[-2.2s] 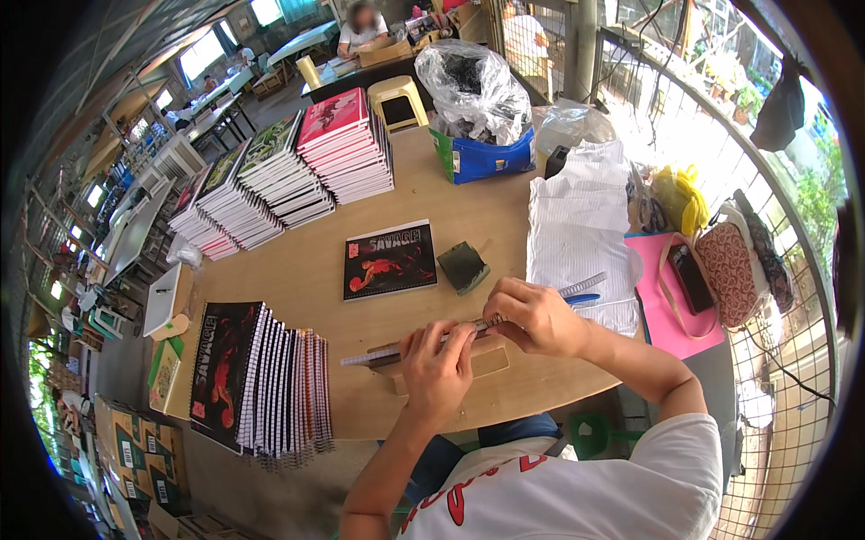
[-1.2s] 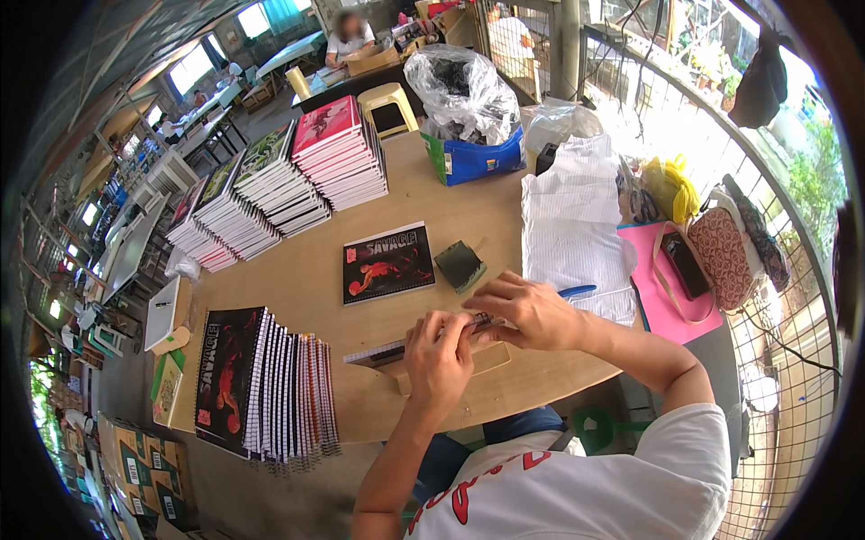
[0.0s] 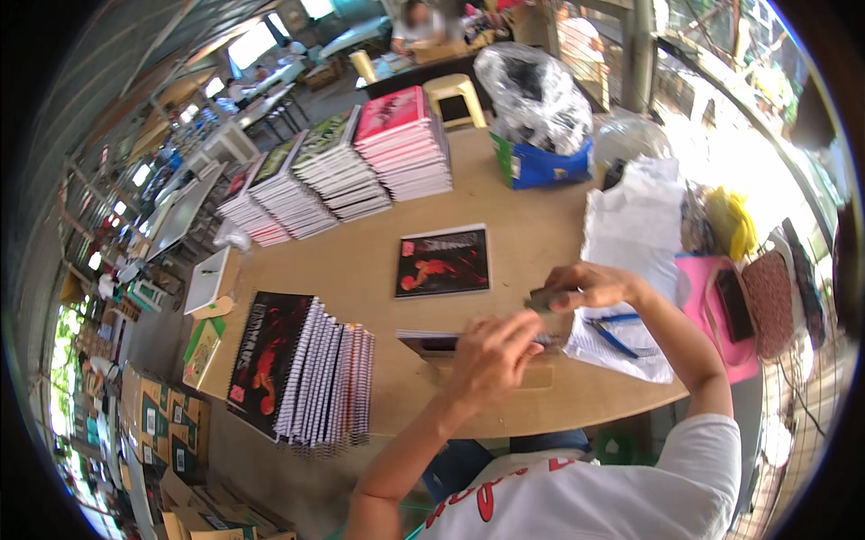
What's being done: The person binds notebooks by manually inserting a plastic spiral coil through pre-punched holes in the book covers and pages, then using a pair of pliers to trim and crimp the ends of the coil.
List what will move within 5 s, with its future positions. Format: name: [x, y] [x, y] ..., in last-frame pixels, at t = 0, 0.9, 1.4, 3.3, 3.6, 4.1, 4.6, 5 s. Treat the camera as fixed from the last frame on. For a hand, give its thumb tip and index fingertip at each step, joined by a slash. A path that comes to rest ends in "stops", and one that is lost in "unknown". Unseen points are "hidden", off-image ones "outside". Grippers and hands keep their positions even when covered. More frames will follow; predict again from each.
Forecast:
black Savage notebook: [449, 344] [471, 350] [475, 346] [483, 344] [483, 339] stops
dark green rubber pad: [547, 298] [549, 323] [544, 321] [558, 277] stops
blue-handled pliers: [608, 329] [608, 329] [608, 329] [608, 329] [609, 332] [590, 379] [547, 372] [660, 342]
spiral binding coil: [574, 346] [579, 345] [581, 338] [591, 339] [592, 321] [582, 287] [597, 307] [555, 320]
left hand: [539, 348]/[532, 332] [519, 349]/[503, 341] [523, 349]/[505, 337] [532, 345]/[530, 331] [525, 335]/[523, 322] [518, 325]/[519, 314] [522, 331]/[521, 321] [533, 332]/[524, 324]
right hand: [556, 310]/[538, 295] [549, 316]/[529, 315] [549, 329]/[538, 324] [556, 304]/[546, 275] [600, 345]/[611, 316] [580, 367]/[601, 335] [543, 357]/[567, 334] [636, 329]/[661, 320]

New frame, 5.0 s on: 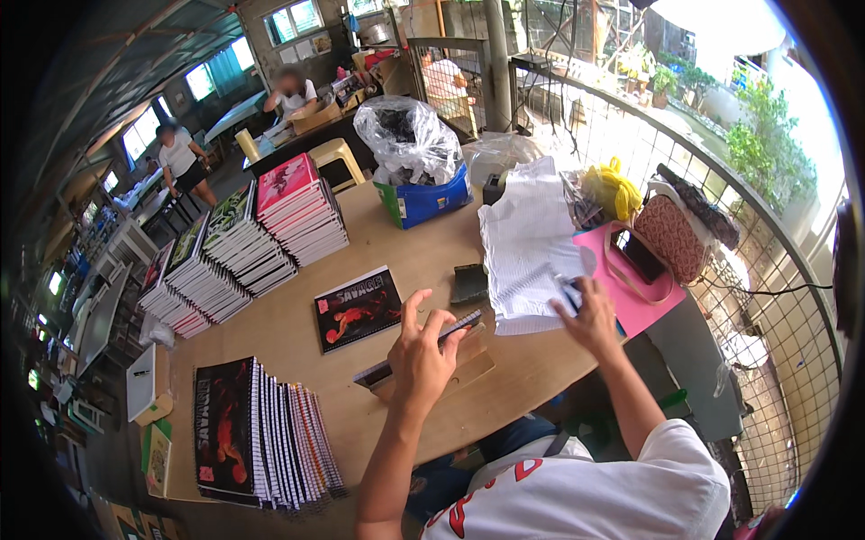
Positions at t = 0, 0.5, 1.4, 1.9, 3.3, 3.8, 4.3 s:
black Savage notebook: [419, 351] [419, 354] [419, 353] [438, 345] [417, 350] [428, 349] [431, 349]
dark green rubber pad: [469, 285] [469, 285] [467, 285] [472, 269] [470, 285] [456, 314] [449, 319]
blue-handled pliers: [572, 296] [597, 281] stops
spiral binding coil: [473, 316] [491, 309] [491, 307] [487, 307] [494, 305] [501, 305] [498, 317]
left hand: [458, 332]/[447, 328] [455, 339]/[446, 334] [452, 343]/[441, 332] [440, 344]/[435, 340] [442, 338]/[428, 331] [439, 344]/[425, 345] [442, 349]/[426, 347]
right hand: [552, 304]/[571, 289] [493, 268]/[485, 254] [474, 306]/[450, 285] [462, 338]/[452, 321] [483, 303]/[457, 283] [458, 306]/[447, 313] [458, 316]/[451, 326]

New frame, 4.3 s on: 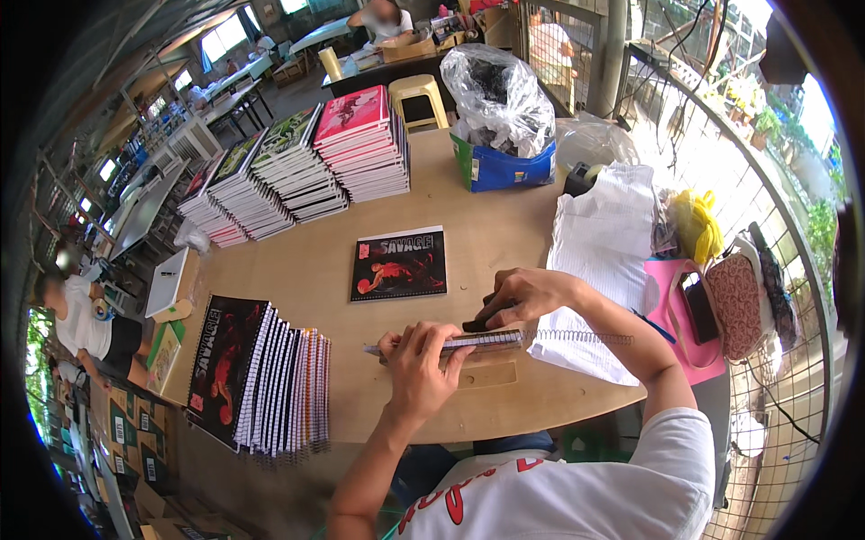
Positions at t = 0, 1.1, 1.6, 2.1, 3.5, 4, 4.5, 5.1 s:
dark green rubber pad: [489, 315] [477, 319] [468, 325] [450, 326] [453, 324] [447, 322] [437, 325] [431, 324]
spiral binding coil: [541, 335] [519, 338] [510, 338] [500, 339] [508, 338] [499, 336] [487, 340] [484, 340]
left hand: [471, 348]/[454, 341] [448, 349]/[429, 344] unknown
right hand: [499, 319]/[490, 320] [474, 326]/[478, 316] [468, 320]/[465, 315] [455, 329]/[458, 318] [463, 329]/[458, 326] [458, 333]/[453, 322] [445, 331]/[448, 327] [437, 330]/[442, 325]

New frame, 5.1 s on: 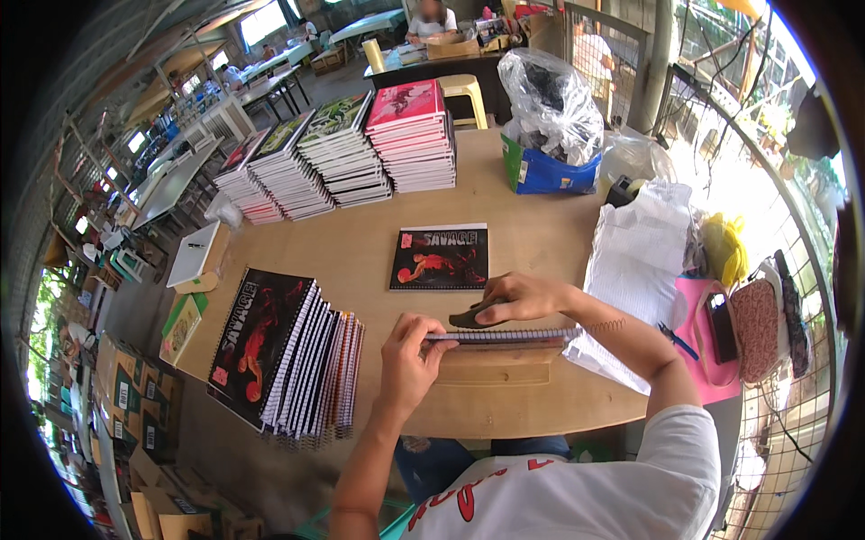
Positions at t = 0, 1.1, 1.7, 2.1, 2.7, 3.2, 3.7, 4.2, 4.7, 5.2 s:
black Savage notebook: [488, 340] [490, 344] [497, 343] [493, 335] [493, 335] [498, 342] [502, 341] [501, 328] [236, 313] [253, 338]
dark green rubber pad: [474, 315] [471, 315] [478, 278] [506, 275] stops
blue-handled pliers: [676, 340] [676, 340] [676, 340] [632, 335] [525, 320] [443, 296] [439, 290] [493, 303] [630, 298] [623, 324]
spiral binding coil: [527, 335] [518, 336] [516, 335] [507, 330] [495, 329] [496, 327] [497, 324] [497, 321] [176, 277] [218, 334]
left hand: [454, 337]/[439, 331] [436, 337]/[429, 332] [445, 336]/[427, 319] [444, 335]/[432, 328] [454, 337]/[438, 316] [460, 332]/[431, 298] [460, 329]/[420, 286] [473, 330]/[444, 293] [171, 325]/[162, 300] [454, 255]/[460, 231]
right hand: [481, 321]/[482, 318] [472, 322]/[467, 318] [480, 306]/[471, 289] [647, 321]/[656, 307] [557, 330]/[542, 283] [465, 323]/[449, 317] [464, 312]/[446, 307] [501, 306]/[496, 279] [629, 302]/[633, 287] [563, 328]/[568, 294]

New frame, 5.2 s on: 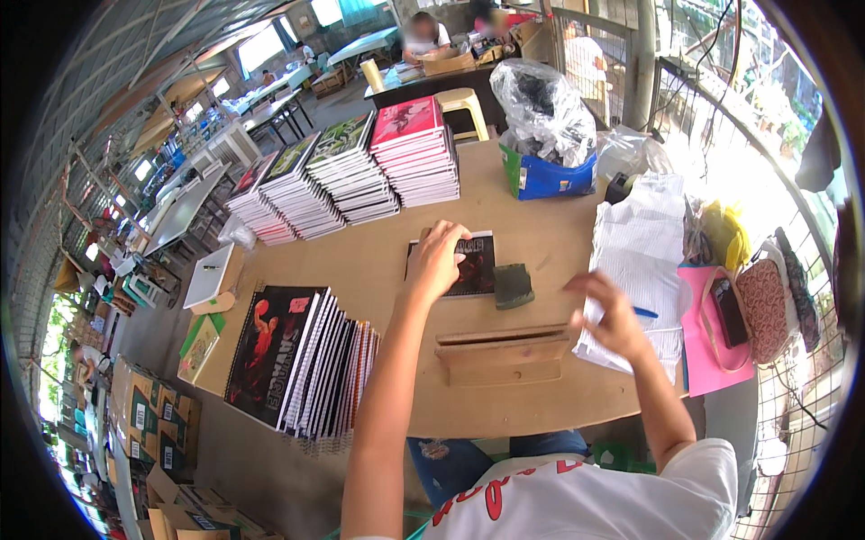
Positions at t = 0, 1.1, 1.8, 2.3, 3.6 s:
black Savage notebook: [456, 265] [450, 289] [489, 332] [465, 344] [465, 336]
left hand: [463, 262]/[467, 239] [408, 314]/[369, 282] [440, 359]/[419, 333] [434, 360]/[396, 331] [646, 266]/[680, 253]
right hand: [570, 323]/[573, 290] [532, 299]/[538, 261] [548, 319]/[541, 309] [688, 206]/[687, 200] [669, 225]/[666, 220]

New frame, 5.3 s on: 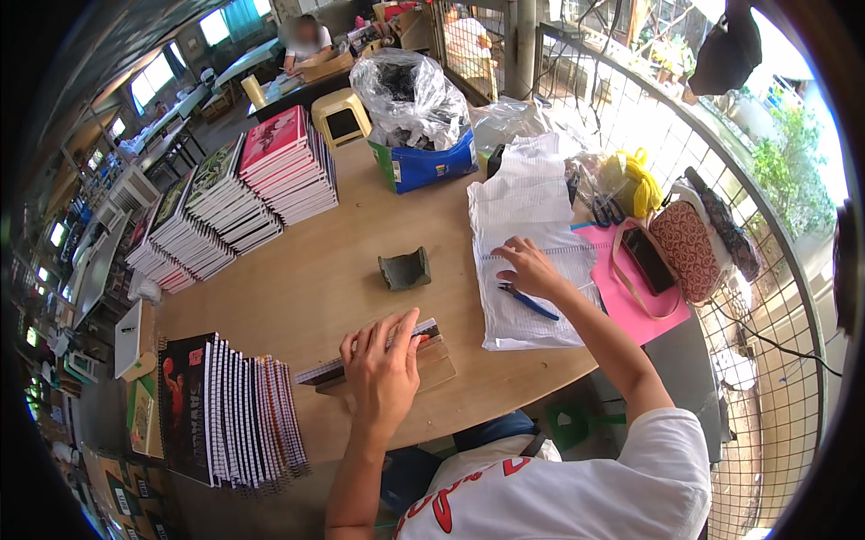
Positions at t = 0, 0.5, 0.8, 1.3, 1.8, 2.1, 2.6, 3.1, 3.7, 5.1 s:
black Savage notebook: [372, 354] [362, 362] [355, 366] [350, 369] [350, 368] [353, 367] [358, 362] [360, 367] [359, 368] [373, 362]
dark green rubber pad: [404, 270] [404, 270] [404, 270] [404, 270] [404, 270] [404, 270] [404, 270] [400, 267] [403, 273] [453, 269]
spiral binding coil: [541, 251] [531, 264] [499, 304] [492, 309] [488, 306] [492, 312] [491, 319] [485, 315] [510, 356] [509, 341]
left hand: [414, 336]/[414, 315] [425, 338]/[426, 324] [427, 337]/[425, 329] [425, 336]/[424, 329] [425, 335]/[423, 328] [425, 338]/[423, 332] [444, 340]/[425, 317] [442, 334]/[434, 329] [451, 352]/[438, 349] [440, 353]/[422, 347]
right hand: [501, 271]/[497, 259] [493, 288]/[484, 276] [470, 320]/[457, 310] [457, 325]/[443, 318] [454, 332]/[447, 321] [448, 333]/[444, 319] [414, 272]/[424, 269] [392, 293]/[410, 252] [408, 292]/[401, 273] [454, 295]/[441, 274]

